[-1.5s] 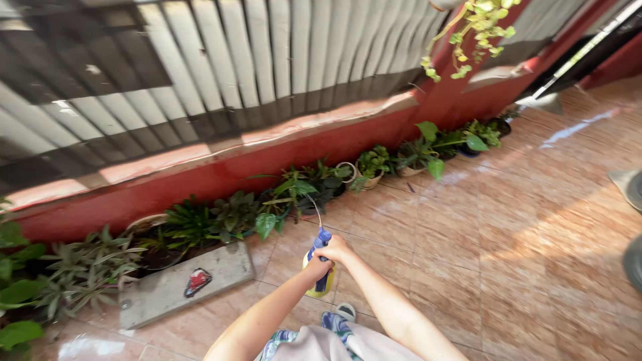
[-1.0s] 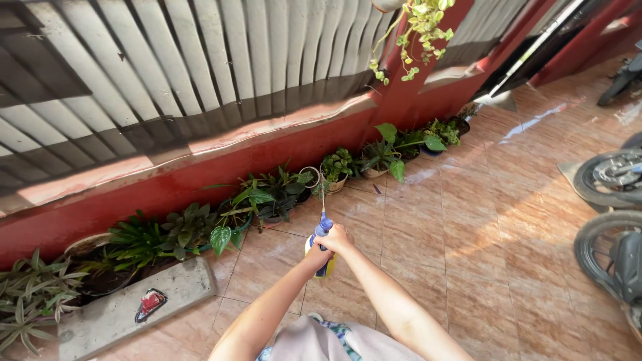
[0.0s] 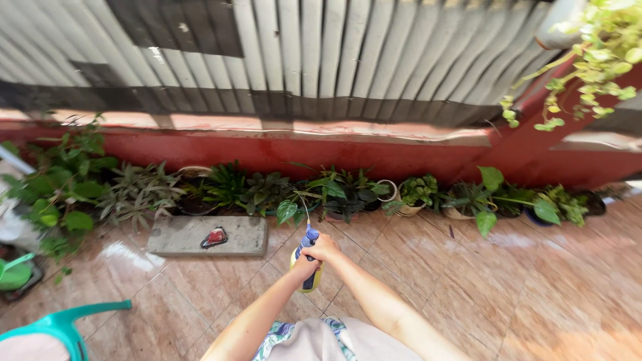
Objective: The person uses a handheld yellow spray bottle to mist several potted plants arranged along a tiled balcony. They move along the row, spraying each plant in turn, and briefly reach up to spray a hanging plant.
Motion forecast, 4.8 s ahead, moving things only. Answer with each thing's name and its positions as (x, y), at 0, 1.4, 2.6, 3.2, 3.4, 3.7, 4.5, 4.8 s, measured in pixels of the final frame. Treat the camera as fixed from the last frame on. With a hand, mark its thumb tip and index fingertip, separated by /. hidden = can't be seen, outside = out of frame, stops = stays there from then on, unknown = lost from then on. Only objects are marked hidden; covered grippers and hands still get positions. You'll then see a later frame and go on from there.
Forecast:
yellow and blue pump spray bottle: (307, 264) (409, 255) (450, 223) (492, 230) (510, 234) (539, 229) (552, 228) (546, 228)
left hand: (324, 262)/(318, 262) (424, 264)/(416, 260) (459, 240)/(453, 239) (501, 243)/(492, 244) (517, 246)/(508, 246) (545, 241)/(530, 238) (561, 240)/(545, 237) (555, 239)/(539, 238)
right hand: (300, 253)/(312, 239) (414, 239)/(425, 239) (462, 203)/(469, 212) (510, 208)/(514, 217) (531, 214)/(533, 222) (561, 212)/(561, 220) (571, 211)/(570, 218) (564, 209)/(564, 216)

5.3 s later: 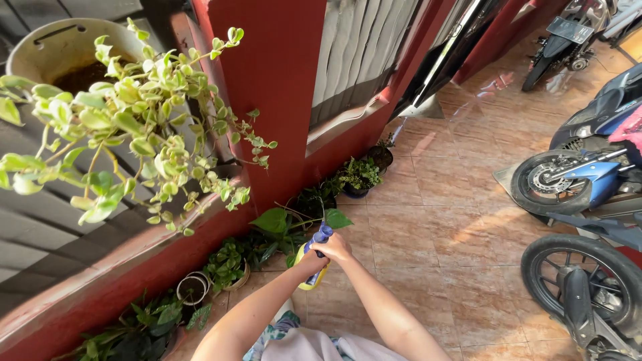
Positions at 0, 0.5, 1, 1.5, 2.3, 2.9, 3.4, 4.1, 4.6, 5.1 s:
yellow and blue pump spray bottle: (313, 261) (323, 225) (338, 208) (404, 181) (388, 177) (393, 177) (395, 180) (399, 188) (399, 191) (379, 226)
left hand: (330, 260)/(325, 261) (338, 228)/(329, 229) (355, 211)/(344, 210) (415, 181)/(408, 185) (402, 181)/(389, 182) (413, 175)/(403, 178) (420, 181)/(411, 183) (435, 194)/(418, 197) (436, 201)/(418, 200) (414, 227)/(400, 232)
right hand: (307, 247)/(320, 242) (321, 210)/(334, 211) (340, 192)/(352, 195) (403, 163)/(412, 165) (427, 133)/(427, 130) (401, 161)/(413, 159) (395, 169)/(397, 169) (411, 175)/(413, 178) (413, 177)/(415, 178) (389, 209)/(390, 210)

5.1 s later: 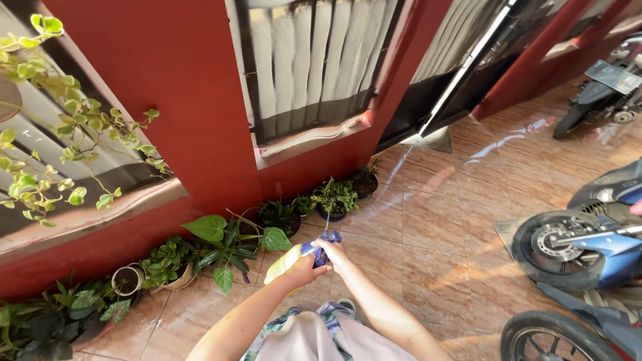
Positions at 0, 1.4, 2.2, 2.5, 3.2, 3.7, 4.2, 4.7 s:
yellow and blue pump spray bottle: (296, 259) (350, 256) (383, 239) (384, 245) (384, 236) (371, 247) (355, 274) (368, 256)
left hand: (332, 268)/(317, 270) (383, 255)/(370, 259) (416, 247)/(403, 249) (418, 250)/(404, 252) (416, 244)/(403, 245) (403, 249)/(390, 252) (386, 267)/(374, 271) (398, 255)/(385, 258)
right hand: (310, 242)/(318, 243) (358, 239)/(361, 236) (396, 225)/(400, 225) (395, 228)/(399, 228) (397, 221)/(401, 221) (380, 230)/(383, 229) (361, 249)/(365, 248) (377, 236)/(380, 236)

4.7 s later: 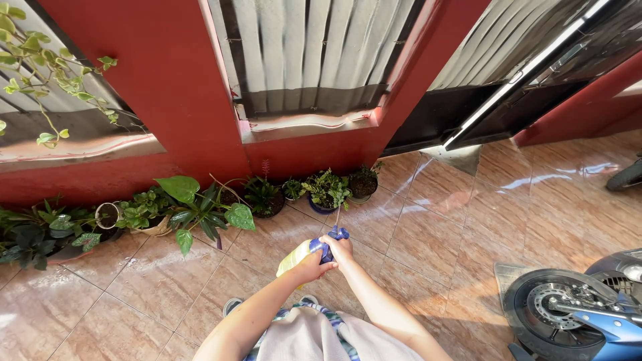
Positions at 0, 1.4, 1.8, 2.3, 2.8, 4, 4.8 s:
yellow and blue pump spray bottle: (305, 256) (238, 277) (234, 281) (211, 294) (191, 308) (223, 311) (226, 286)
left hand: (337, 264)/(325, 263) (277, 282)/(265, 282) (271, 292)/(259, 291) (252, 302)/(240, 299) (232, 312)/(220, 312) (263, 313)/(252, 314) (266, 287)/(255, 288)
right hand: (317, 239)/(326, 239) (247, 261)/(261, 257) (244, 269)/(259, 265) (219, 283)/(235, 276) (198, 291)/(213, 285) (231, 294)/(244, 288) (233, 269)/(246, 262)

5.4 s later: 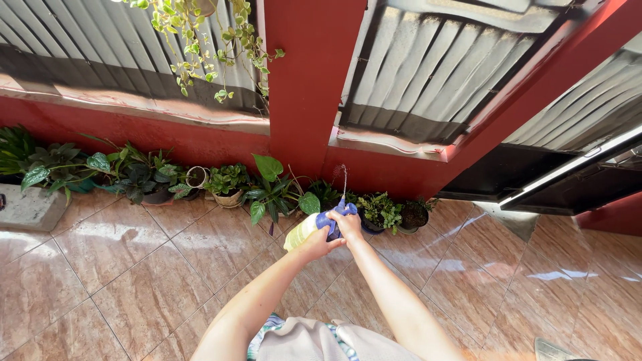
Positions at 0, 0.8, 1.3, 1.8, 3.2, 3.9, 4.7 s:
yellow and blue pump spray bottle: (313, 228) (305, 245) (296, 253) (268, 256) (210, 223) (148, 218) (158, 220)
left hand: (346, 242)/(331, 240) (336, 255)/(325, 254) (327, 256)/(316, 257) (303, 256)/(292, 259) (238, 238)/(229, 237) (149, 213)/(171, 224) (193, 220)/(185, 221)
right hand: (325, 215)/(334, 216) (315, 230)/(324, 230) (303, 235)/(312, 233) (275, 238)/(284, 236) (218, 209)/(234, 214) (148, 200)/(170, 199) (159, 202)/(177, 202)

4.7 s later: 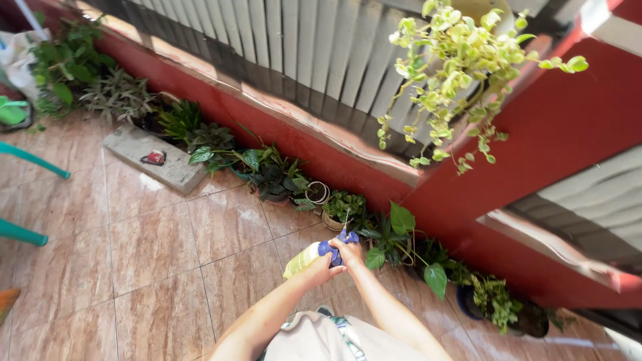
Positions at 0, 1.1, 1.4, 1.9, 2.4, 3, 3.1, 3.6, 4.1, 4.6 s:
yellow and blue pump spray bottle: (315, 256) (217, 202) (243, 209) (248, 208) (223, 199) (230, 202) (217, 196) (173, 177) (138, 176) (111, 173)
left hand: (347, 269)/(335, 263) (242, 217)/(236, 213) (260, 225)/(256, 225) (268, 229)/(261, 223) (250, 210)/(241, 207) (254, 199)/(250, 201) (246, 197)/(242, 198) (197, 177)/(195, 179) (162, 175)/(155, 182) (137, 172)/(131, 179)
right hand: (326, 242)/(335, 242) (229, 192)/(241, 194) (255, 202)/(265, 207) (260, 200)/(271, 205) (236, 188)/(247, 189) (279, 168)/(283, 169) (287, 149)/(291, 152) (191, 158)/(215, 158) (146, 163)/(158, 162) (122, 160)/(137, 159)

